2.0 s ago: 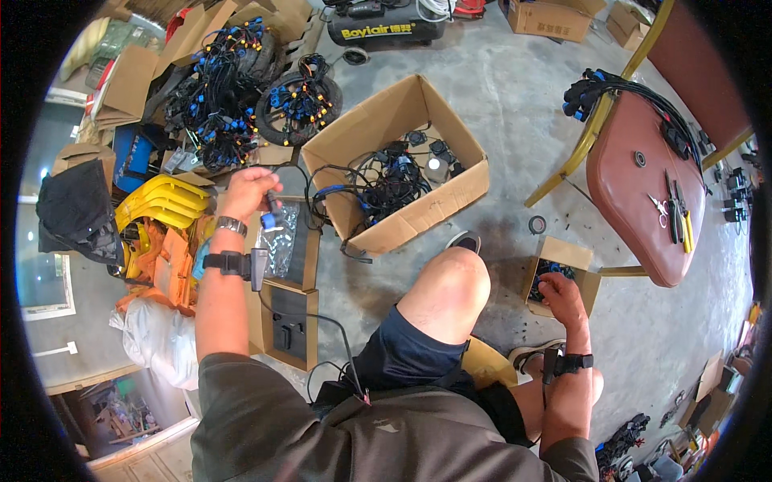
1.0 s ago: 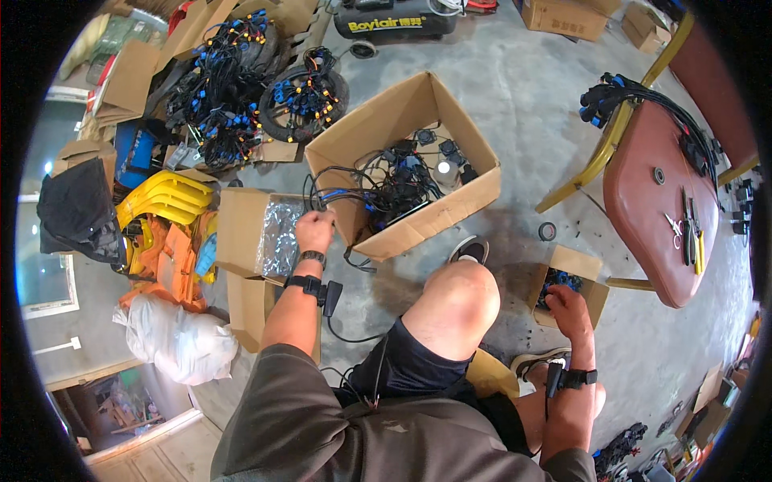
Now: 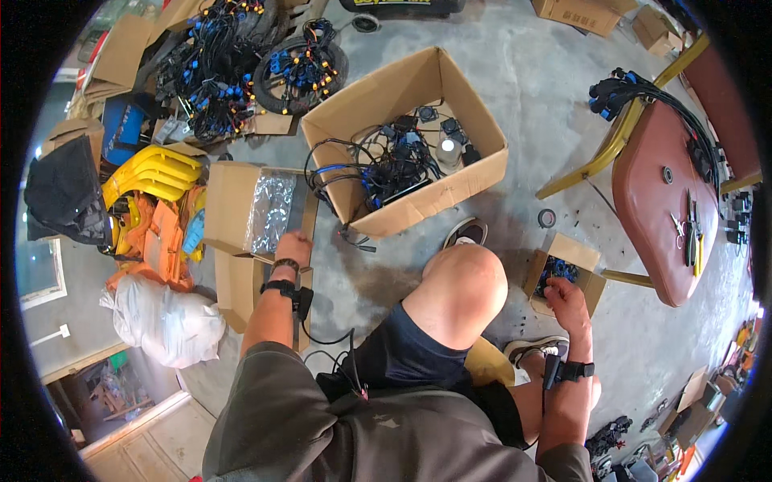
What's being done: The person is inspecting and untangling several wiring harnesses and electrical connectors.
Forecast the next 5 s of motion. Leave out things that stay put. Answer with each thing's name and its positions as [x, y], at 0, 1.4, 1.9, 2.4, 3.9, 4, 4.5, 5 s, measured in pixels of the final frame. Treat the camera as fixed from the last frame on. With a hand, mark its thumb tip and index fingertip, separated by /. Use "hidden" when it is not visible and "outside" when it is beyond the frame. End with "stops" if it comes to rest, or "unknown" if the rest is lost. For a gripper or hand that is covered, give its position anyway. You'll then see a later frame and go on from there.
black branched wiring harness: [332, 211] [322, 220] [337, 208] [364, 161] [374, 165] [373, 168] [378, 180] [376, 182]
left hand: [308, 243]/[304, 239] [283, 252]/[286, 242] [311, 246]/[316, 240] [342, 167]/[340, 143] [365, 224]/[359, 211] [363, 226]/[355, 214] [387, 234]/[383, 211] [388, 229]/[383, 219]

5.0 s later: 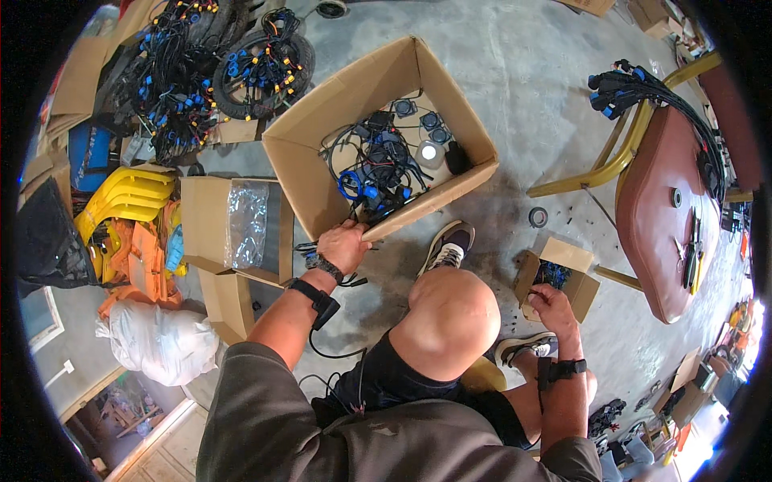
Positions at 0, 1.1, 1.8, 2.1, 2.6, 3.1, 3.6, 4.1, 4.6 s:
black branched wiring harness: [344, 241] [341, 238] [316, 243] [288, 249] [307, 267] [314, 263] [319, 248] [293, 262] [290, 284]
left hand: [369, 245]/[362, 234] [361, 234]/[355, 206] [311, 244]/[312, 255] [263, 256]/[265, 264] [291, 286]/[289, 289] [326, 281]/[319, 278] [335, 250]/[334, 252] [291, 244]/[295, 245] [295, 292]/[297, 293]

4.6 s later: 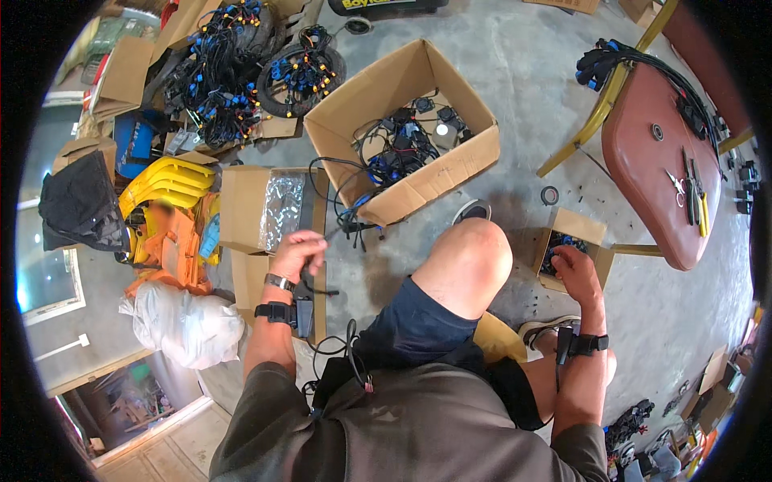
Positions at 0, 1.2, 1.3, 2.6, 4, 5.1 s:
black branched wiring harness: [320, 235] [356, 222] [354, 222] [367, 225] [294, 228] [399, 225]
left hand: [324, 241]/[325, 244] [361, 221]/[352, 224] [358, 225]/[350, 228] [366, 218]/[364, 224] [284, 205]/[286, 219] [374, 207]/[387, 199]
right hand: [556, 259]/[556, 253] [555, 255]/[555, 249] [555, 255]/[555, 249] [558, 262]/[557, 255] [558, 257]/[559, 250] [513, 258]/[513, 227]

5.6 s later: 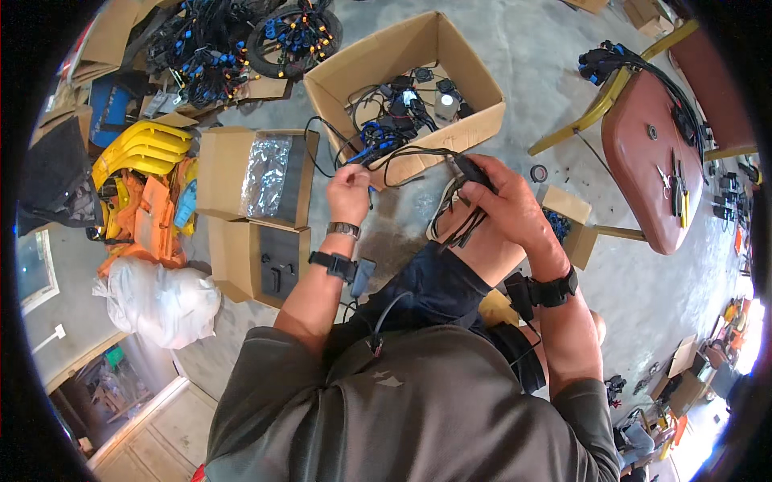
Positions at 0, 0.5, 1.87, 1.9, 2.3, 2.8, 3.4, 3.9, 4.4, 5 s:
black branched wiring harness: [464, 171] [482, 171] [702, 179] [708, 182] [742, 216] [731, 219] [671, 207] [595, 201] [587, 204] [741, 279]
left hand: [365, 173]/[368, 169] [364, 159]/[362, 153] [347, 141]/[344, 133] [347, 141]/[344, 133] [347, 139]/[344, 132] [333, 122]/[330, 120] [288, 75]/[291, 80] [223, 32]/[234, 34] [300, 75]/[304, 74] [315, 110]/[311, 103]
right hand: [468, 190]/[464, 164] [482, 184]/[477, 162] [705, 195]/[711, 175] [712, 200]/[719, 180] [748, 241]/[752, 224] [729, 246]/[734, 230] [670, 227]/[678, 204] [591, 217]/[591, 199] [584, 214]/[584, 196] [735, 289]/[739, 272]

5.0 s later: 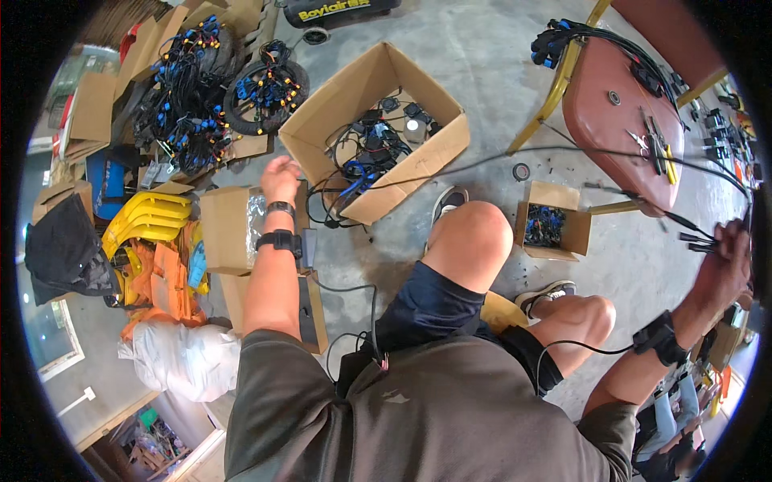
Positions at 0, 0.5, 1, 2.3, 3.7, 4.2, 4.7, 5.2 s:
black branched wiring harness: [736, 217] [749, 294] [717, 266] [620, 193] [602, 186] [584, 143] [584, 135] [587, 140]
left hand: [294, 162]/[290, 156] [392, 199]/[396, 188] [331, 46]/[365, 58] [573, 127]/[586, 154] [596, 183]/[596, 185] [566, 115]/[569, 114] [562, 112]/[563, 113] [573, 132]/[572, 129]

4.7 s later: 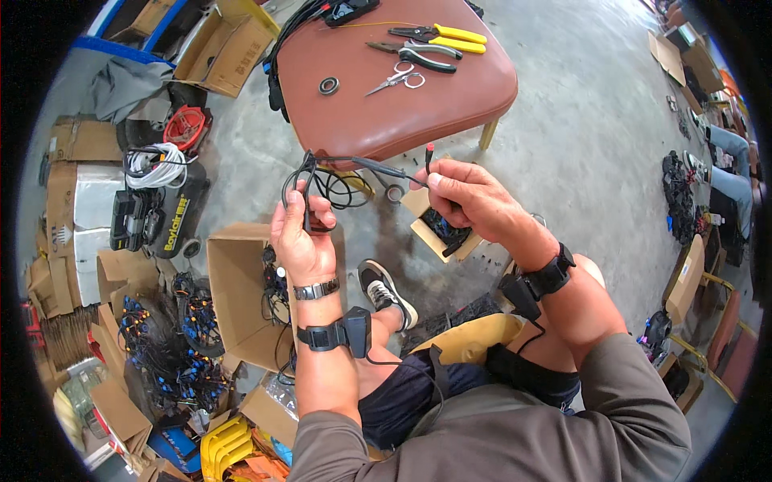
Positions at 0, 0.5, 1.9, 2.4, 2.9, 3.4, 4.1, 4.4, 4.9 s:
black branched wiring harness: [326, 181] [334, 180] [387, 195] [379, 204] [348, 207] [356, 196] [320, 184] [332, 192] [335, 196]
left hand: [291, 193]/[300, 183] [320, 190]/[322, 181] [366, 200]/[384, 196] [358, 196]/[376, 193] [329, 210]/[353, 196] [310, 246]/[347, 231] [281, 196]/[295, 194] [287, 195]/[308, 192] [291, 195]/[315, 184]
right hand: [430, 178]/[414, 186] [431, 180]/[418, 196] [420, 221]/[410, 221] [418, 245]/[402, 236] [432, 248]/[411, 234] [447, 201]/[452, 196] [486, 142]/[472, 131] [468, 168]/[445, 154] [436, 197]/[431, 188]

